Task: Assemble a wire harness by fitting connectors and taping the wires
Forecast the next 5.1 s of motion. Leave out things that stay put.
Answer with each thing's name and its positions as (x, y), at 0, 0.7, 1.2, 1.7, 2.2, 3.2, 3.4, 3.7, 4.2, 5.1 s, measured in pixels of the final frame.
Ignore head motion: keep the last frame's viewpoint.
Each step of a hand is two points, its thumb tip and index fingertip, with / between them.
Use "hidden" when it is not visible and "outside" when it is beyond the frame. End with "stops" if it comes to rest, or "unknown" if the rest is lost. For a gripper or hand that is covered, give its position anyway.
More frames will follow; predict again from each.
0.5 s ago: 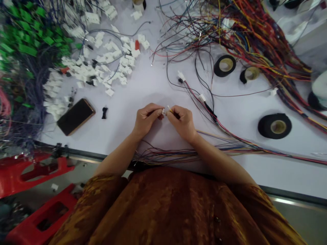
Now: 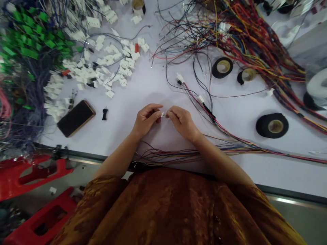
small white connector with thin wires: (163, 114) (161, 114) (163, 116) (162, 116) (163, 116) (166, 119) (164, 118) (164, 117) (157, 126) (157, 126)
left hand: (162, 113)/(163, 110) (160, 111)/(160, 114) (162, 113)/(161, 117) (162, 114)/(161, 116) (163, 115)/(162, 117) (164, 116)/(163, 120) (164, 116)/(163, 120) (163, 115)/(162, 118) (146, 98)/(140, 89) unknown
right hand: (167, 112)/(168, 119) (166, 116)/(168, 122) (166, 118)/(169, 123) (165, 115)/(168, 122) (166, 117)/(167, 121) (166, 119)/(168, 122) (165, 119)/(167, 122) (167, 116)/(168, 119) unknown

